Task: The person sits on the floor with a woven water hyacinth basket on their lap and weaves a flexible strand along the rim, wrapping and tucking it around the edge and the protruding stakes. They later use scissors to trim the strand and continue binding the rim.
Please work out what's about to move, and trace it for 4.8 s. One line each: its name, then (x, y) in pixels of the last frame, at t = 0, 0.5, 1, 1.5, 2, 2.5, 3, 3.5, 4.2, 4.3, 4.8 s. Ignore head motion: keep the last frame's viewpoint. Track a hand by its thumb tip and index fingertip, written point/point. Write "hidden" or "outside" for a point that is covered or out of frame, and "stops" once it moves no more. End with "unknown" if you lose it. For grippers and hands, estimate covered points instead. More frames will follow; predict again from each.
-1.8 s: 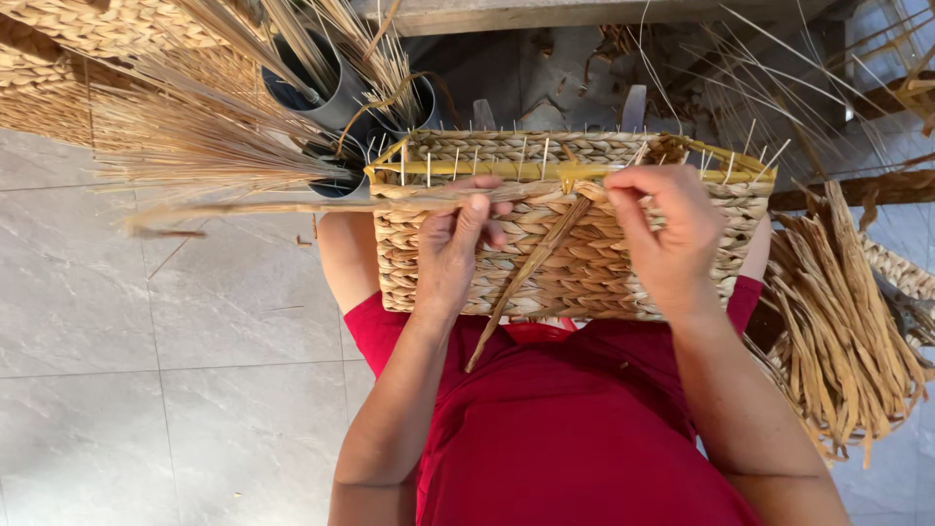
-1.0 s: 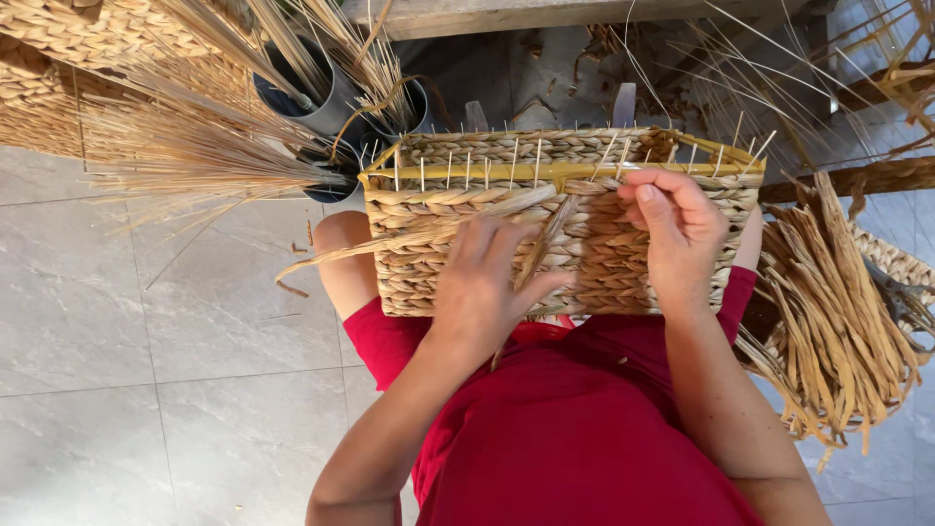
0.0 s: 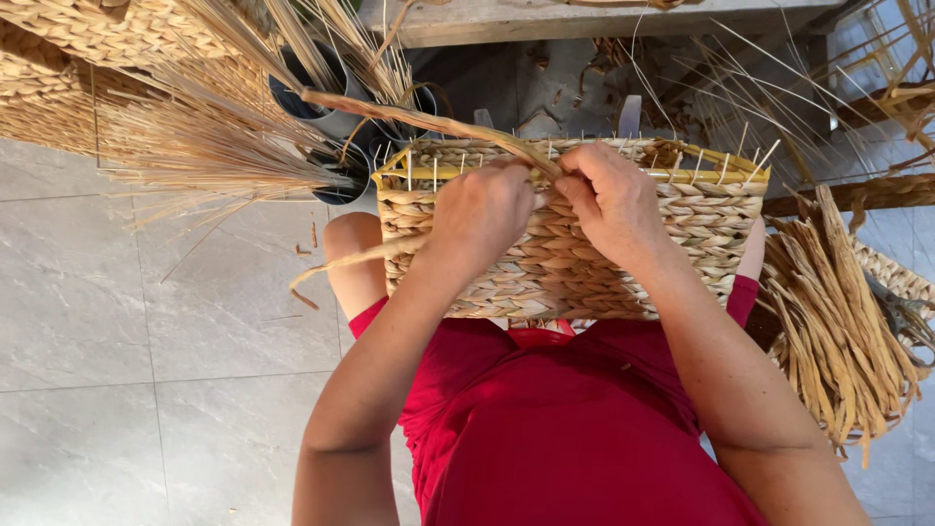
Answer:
woven rectangular basket: (570, 229) (570, 230) (571, 230) (572, 229) (573, 230) (574, 227) (577, 227) (563, 233) (578, 238) (581, 240) (597, 222)
long pale hyacinth strand: (402, 245) (419, 250) (445, 242) (376, 238) (366, 124) (340, 186) (390, 222) (413, 200) (422, 238) (425, 244) (434, 224)
short brown hyacinth strand: (431, 123) (447, 185) (457, 203) (515, 197) (491, 248) (466, 303) (466, 257) (481, 273) (481, 273) (481, 273) (540, 217)
left hand: (538, 182)/(532, 177) (546, 210)/(542, 186) (464, 211)/(450, 204) (495, 210)/(493, 195) (522, 177)/(515, 168) (533, 216)/(536, 193) (445, 211)/(438, 210) (389, 212)/(362, 179) (397, 255)/(382, 230) (401, 257)/(383, 231) (523, 238)/(524, 209)
right hand: (562, 178)/(569, 168) (561, 175)/(561, 165) (551, 179)/(561, 173) (543, 206)/(539, 179) (543, 176)/(553, 169) (544, 180)/(541, 169) (532, 177)/(543, 169) (738, 184)/(743, 169) (770, 232)/(774, 207) (772, 230)/(774, 206) (806, 198)/(814, 182)

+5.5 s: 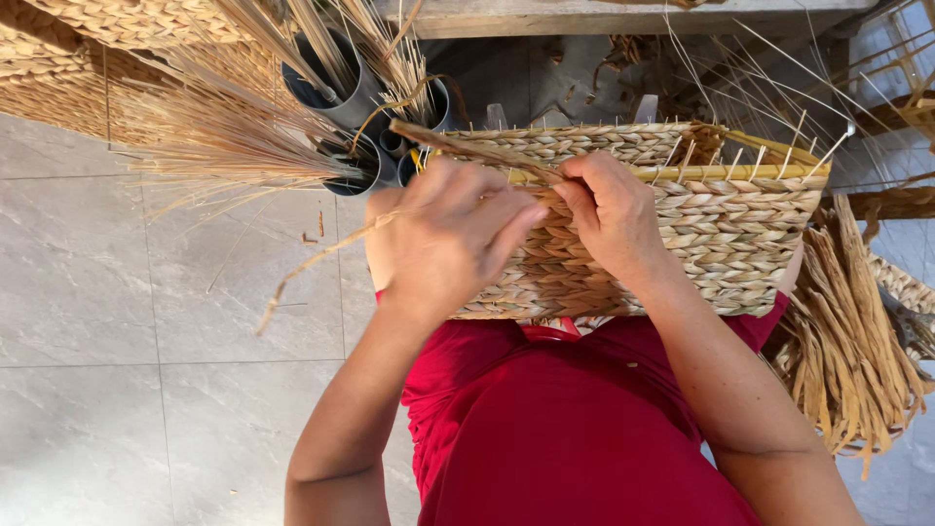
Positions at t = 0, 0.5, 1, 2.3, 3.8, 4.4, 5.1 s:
long pale hyacinth strand: (383, 222) (426, 225) (407, 231) (371, 131) (386, 219) (382, 220) (379, 221)
short brown hyacinth strand: (475, 150) (570, 138) (493, 194) hidden (513, 210) (472, 154) (498, 143)
left hand: (530, 209)/(520, 195) (554, 200)/(553, 189) (495, 199)/(478, 187) (514, 204)/(502, 191) (493, 233)/(494, 195) (486, 209)/(467, 196) (507, 186)/(508, 171)
right hand: (560, 182)/(569, 171) (572, 178)/(576, 170) (551, 191)/(560, 179) (541, 177)/(547, 171) (533, 182)/(542, 170) (517, 180)/(528, 171) (530, 176)/(533, 169)

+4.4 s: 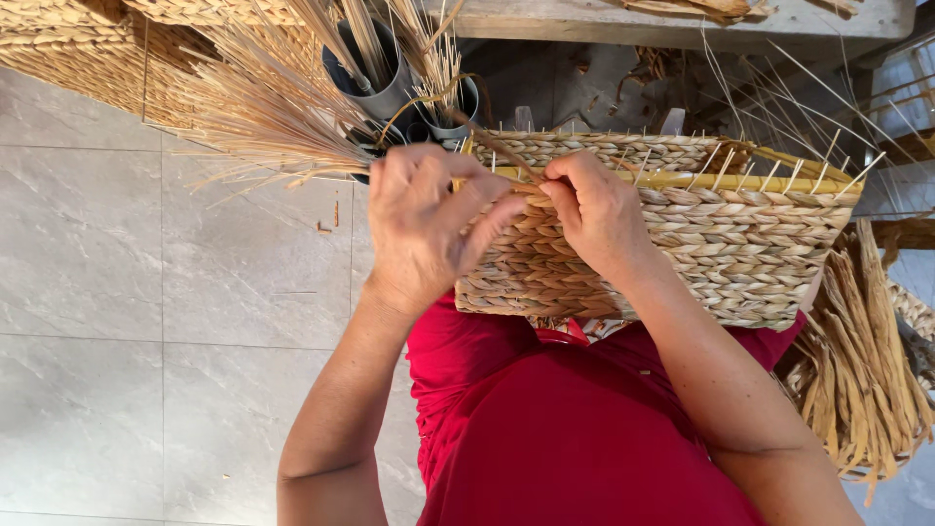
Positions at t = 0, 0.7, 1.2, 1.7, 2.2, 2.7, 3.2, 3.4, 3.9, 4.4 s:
long pale hyacinth strand: (407, 211) (401, 212) (389, 215) (396, 223) (364, 230) (335, 187) (329, 105) (334, 119) (393, 209) (378, 230)
short brown hyacinth strand: (504, 152) (528, 142) (505, 186) (513, 192) hidden hidden hidden hidden (482, 219) (485, 195)
left hand: (517, 206)/(499, 191) (532, 187)/(535, 173) (493, 199)/(483, 182) (499, 224)/(495, 204) (480, 206)/(487, 189) (506, 207)/(485, 190) (519, 178)/(524, 171) (512, 186)/(515, 175) (475, 207)/(451, 197) (486, 219)/(492, 191)
right hand: (544, 182)/(555, 174) (556, 180)/(559, 172) (543, 188)/(541, 177) (542, 179)/(552, 164) (527, 199)/(528, 172) (526, 178)/(534, 168) (537, 177)/(542, 166) (538, 173)/(541, 165) (521, 181)/(528, 173) (534, 166)/(537, 155)

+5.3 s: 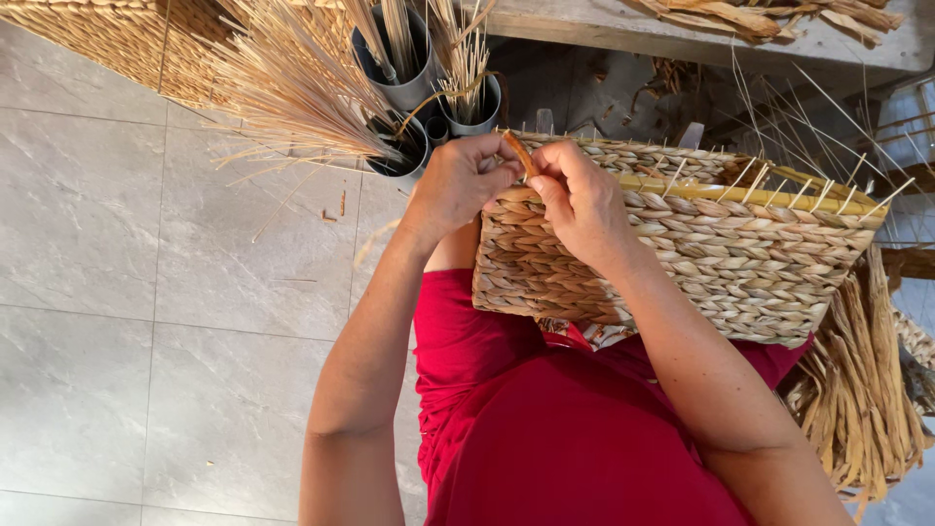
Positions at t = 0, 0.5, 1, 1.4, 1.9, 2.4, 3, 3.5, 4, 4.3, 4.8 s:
woven rectangular basket: (665, 238) (664, 240) (667, 242) (680, 242) (688, 245) (688, 245) (688, 245) (688, 245) (688, 245) (670, 234) (663, 229)
long pale hyacinth strand: (387, 229) (398, 249) (496, 209) (476, 223) (448, 230) (448, 230) (448, 230) (448, 230) (448, 230) hidden hidden
short brown hyacinth strand: (520, 153) (520, 153) (496, 192) (495, 192) (493, 193) (493, 193) (493, 193) (493, 193) (493, 193) hidden hidden
long yellowish hyacinth strand: hidden hidden hidden hidden hidden hidden (710, 305) (535, 281) (390, 253) (278, 232) (386, 217)
left hand: (517, 171)/(521, 164) (515, 186)/(509, 181) (487, 192)/(475, 180) (444, 191)/(446, 183) (322, 192)/(322, 189) (316, 202)/(314, 197) (666, 341)/(683, 280) (294, 224)/(319, 211) (60, 273)/(45, 267) (493, 200)/(494, 182) (513, 200)/(513, 177)
right hand: (535, 177)/(540, 167) (538, 175)/(538, 163) (517, 185)/(526, 174) (505, 196)/(513, 169) (844, 314)/(842, 305) (818, 322)/(826, 325) (750, 323)/(754, 308) (805, 370)/(795, 353) (668, 257)/(660, 242) (533, 187)/(534, 157) (545, 203)/(555, 199)

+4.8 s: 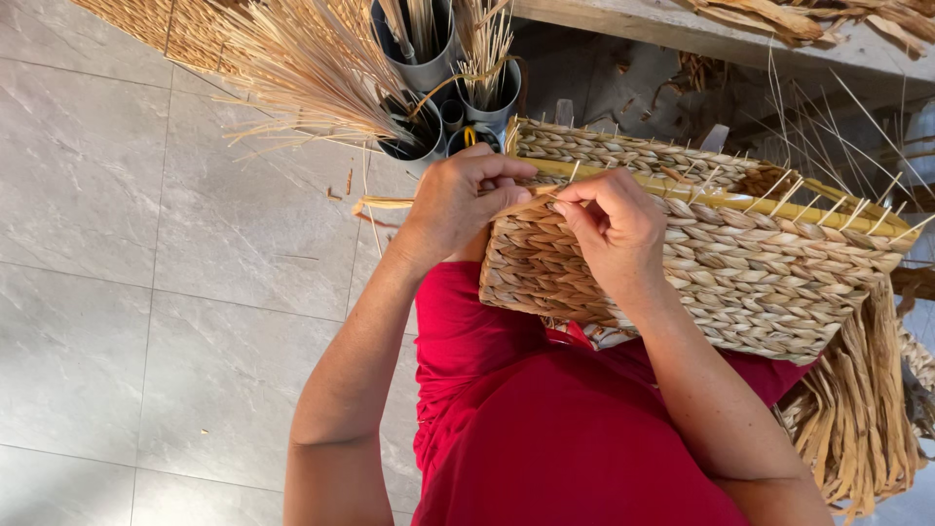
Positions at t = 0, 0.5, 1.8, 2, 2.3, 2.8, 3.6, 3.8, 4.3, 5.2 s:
long pale hyacinth strand: hidden hidden (412, 98) (421, 105) (423, 107) (571, 58) (627, 185) (632, 186) (616, 182) (427, 181)
long yellowish hyacinth strand: (394, 203) (388, 178) (386, 187) (368, 252) (479, 217) (470, 218) (488, 233) stops
left hand: (526, 195)/(528, 170) (530, 190)/(523, 180) (514, 192)/(495, 161) (509, 212)/(497, 202) (496, 165)/(503, 162) (513, 157)/(527, 150) (474, 159)/(479, 157) (465, 161)/(473, 158) (478, 166)/(481, 157) (361, 174)/(364, 168)
right hand: (559, 200)/(570, 197) (550, 218)/(557, 210) (529, 168)/(537, 155) (528, 168)/(535, 157) (545, 198)/(525, 167) (537, 193)/(527, 172) (721, 241)/(717, 231) (722, 240)/(717, 233) (717, 243)/(710, 237) (552, 180)/(542, 140)

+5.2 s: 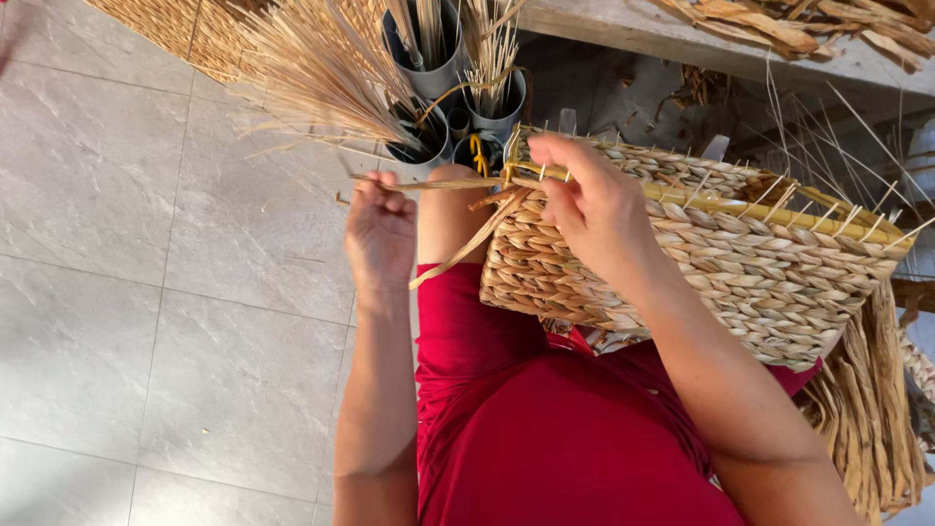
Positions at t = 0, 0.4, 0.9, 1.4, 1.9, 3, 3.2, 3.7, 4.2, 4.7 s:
woven rectangular basket: (687, 245) (683, 247) (683, 249) (676, 253) (649, 287) (630, 332) (619, 325) (612, 325) (603, 318) (602, 312)
long pale hyacinth strand: (431, 184) (396, 167) (389, 175) hidden hidden (619, 422) (609, 428) (705, 401) (703, 400) (595, 426)
long yellowish hyacinth strand: (467, 245) (462, 250) (371, 255) (416, 264) (493, 280) (644, 411) (640, 432) (658, 404) (655, 412) (565, 485)
left hand: (367, 177)/(370, 171) (255, 256)/(227, 247) (499, 209)/(498, 183) (493, 182)/(488, 171) (411, 96)/(420, 88) (513, 291)/(502, 244) (534, 361)/(524, 337) (688, 415)/(703, 395) (690, 394)/(713, 380) (589, 373)/(614, 358)
right hand: (552, 184)/(543, 145) (529, 164)/(517, 124) (530, 167)/(513, 136) (481, 182)/(495, 168) (507, 250)/(515, 247) (759, 386)/(764, 372) (741, 398)/(762, 386) (741, 366)/(760, 371) (732, 372)/(743, 370) (731, 382)/(735, 376)

